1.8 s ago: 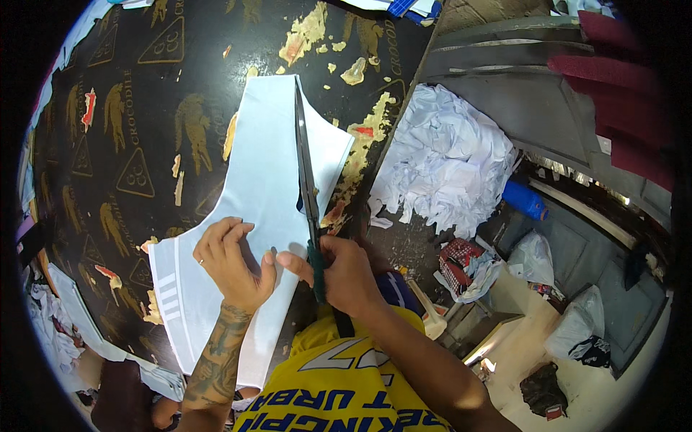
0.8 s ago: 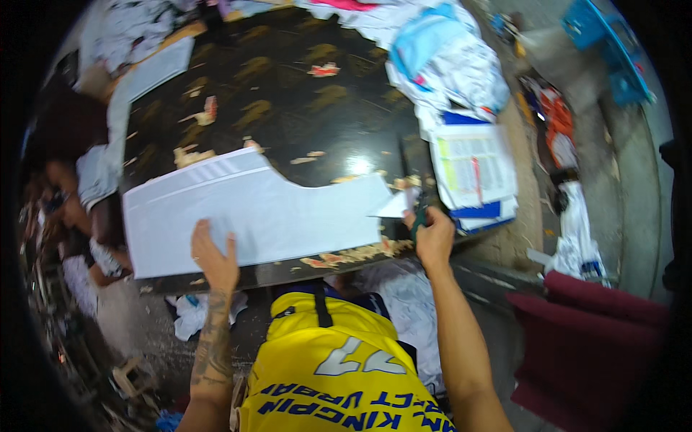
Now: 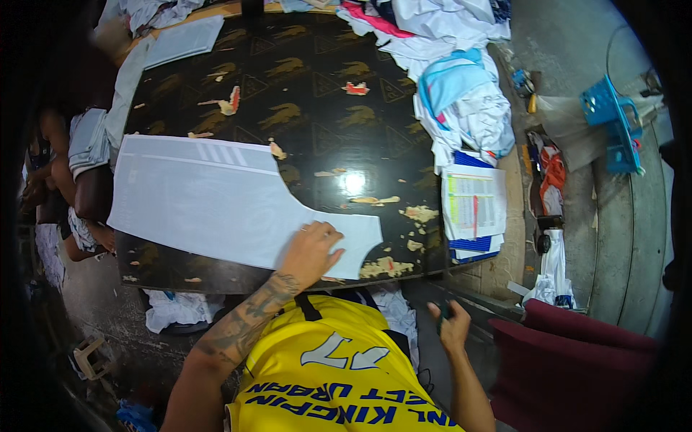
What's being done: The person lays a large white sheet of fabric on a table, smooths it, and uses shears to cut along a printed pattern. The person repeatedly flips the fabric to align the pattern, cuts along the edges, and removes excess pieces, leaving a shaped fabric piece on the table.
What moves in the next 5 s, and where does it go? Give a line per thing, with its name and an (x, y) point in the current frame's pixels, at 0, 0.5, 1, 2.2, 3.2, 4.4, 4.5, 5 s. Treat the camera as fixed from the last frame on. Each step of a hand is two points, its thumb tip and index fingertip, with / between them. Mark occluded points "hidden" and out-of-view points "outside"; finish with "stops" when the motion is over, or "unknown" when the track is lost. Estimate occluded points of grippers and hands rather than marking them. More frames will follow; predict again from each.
large green-handled shears: (446, 289) (422, 265) (423, 249) (422, 264) (417, 277) (393, 286) stops
large white striped fabric panel: (227, 203) (218, 201) (218, 203) (227, 211) (225, 209) (238, 218) stops
left hand: (331, 246)/(331, 234) (345, 237)/(342, 235) (267, 249)/(257, 245) (368, 263)/(370, 249) (337, 262)/(329, 255) (340, 282)/(340, 272) stops
right hand: (430, 306)/(447, 317) (419, 288)/(433, 290) (420, 272)/(434, 278) (425, 293)/(443, 298) (428, 310)/(435, 302) (406, 320)/(412, 306) (401, 321)/(408, 308) (398, 322)/(415, 315)

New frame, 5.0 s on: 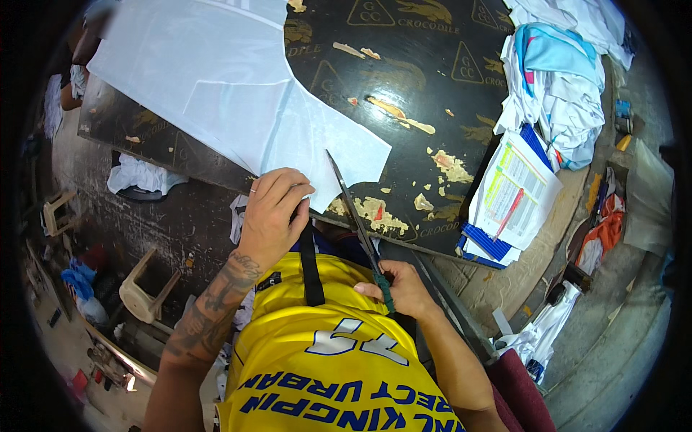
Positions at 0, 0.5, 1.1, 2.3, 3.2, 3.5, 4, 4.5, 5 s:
large green-handled shears: (364, 238) (356, 225) (351, 211) (424, 178) (404, 184) (430, 192) (354, 184) (327, 147) (314, 152)
large white striped fabric panel: (216, 76) (217, 76) (218, 78) (207, 80) (207, 80) (203, 64) (198, 55) stops
pointed white fabric cutout: hidden hidden hidden (356, 146) (367, 168) (364, 156) stops
left hand: (301, 204)/(308, 191) (301, 204)/(309, 192) (303, 205)/(310, 193) (341, 200)/(344, 155) (352, 216)/(362, 175) (250, 112)/(245, 89) (274, 136)/(272, 124) (289, 135)/(292, 124) (258, 126)/(263, 113)
right hand: (354, 289)/(379, 289) (346, 279)/(375, 283) (340, 266)/(367, 272) (419, 238)/(435, 239) (407, 227)/(424, 224) (428, 246)/(439, 239) (357, 239)/(369, 227) (311, 203)/(340, 209) (290, 208)/(322, 222)

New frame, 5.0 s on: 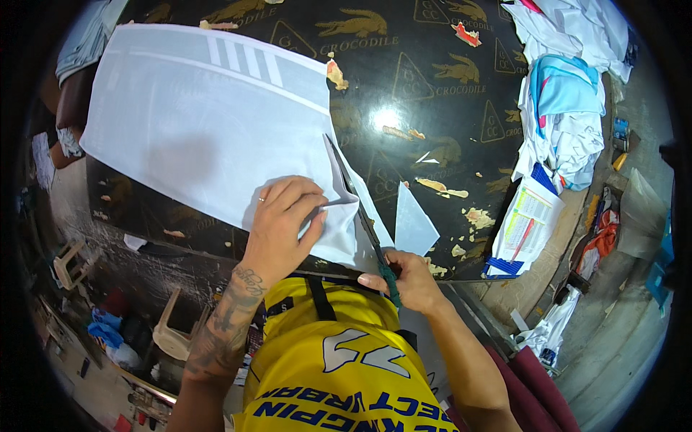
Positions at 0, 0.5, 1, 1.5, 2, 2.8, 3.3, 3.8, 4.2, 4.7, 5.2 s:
large green-handled shears: (367, 224) (351, 215) (341, 198) (333, 182) (329, 169) (519, 232) (523, 226) (523, 234) stops
large white striped fabric panel: (227, 135) (223, 130) (214, 132) (211, 131) (210, 132) (223, 124) (223, 124) (221, 121) (229, 126) (223, 114) (223, 114)
pointed white fabric cutout: (413, 225) (413, 225) (413, 225) (413, 225) (413, 225) (413, 225) (413, 225) (407, 224) (447, 216) (404, 284) (215, 181)
thin white fabric sliver: (427, 159) (427, 159) (427, 159) (427, 159) (427, 159) (434, 149) (437, 143) hidden hidden hidden hidden
left hand: (320, 216)/(322, 203) (311, 220)/(319, 208) (309, 221)/(318, 209) (307, 229)/(311, 214) (307, 226)/(310, 214) (416, 164)/(423, 116) (414, 147)/(417, 133) (293, 202)/(283, 194) (385, 224)/(381, 200) (398, 286)/(406, 219) (201, 200)/(210, 188)
right hand: (357, 279)/(379, 279) (333, 270)/(358, 273) (316, 256)/(347, 262) (305, 241)/(335, 249) (300, 228)/(329, 239) (493, 260)/(498, 268) (512, 247)/(520, 244) (401, 189)/(405, 174) (462, 202)/(467, 202) (412, 266)/(418, 263) (223, 129)/(226, 99)

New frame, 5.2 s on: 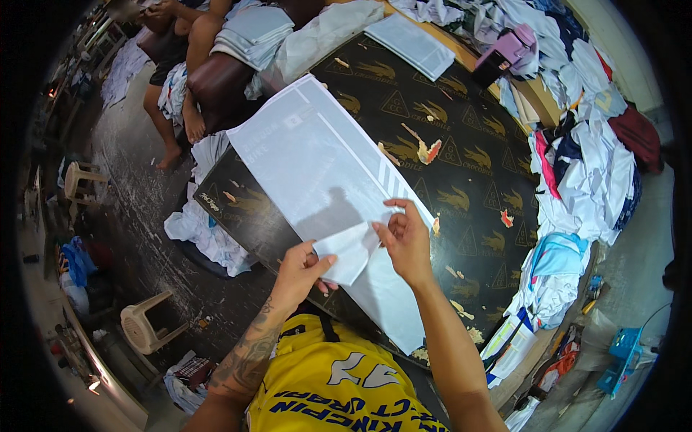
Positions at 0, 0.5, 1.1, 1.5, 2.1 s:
pointed white fabric cutout: (347, 252) (334, 225) (331, 220) (341, 231) (341, 215)
left hand: (335, 258)/(335, 252) (357, 301)/(351, 289) (318, 228)/(312, 213) (321, 253)/(319, 241) (324, 224)/(317, 217)
right hand: (375, 227)/(383, 210) (432, 283)/(440, 274) (366, 243)/(368, 219) (365, 220)/(368, 212) (365, 195)/(365, 184)

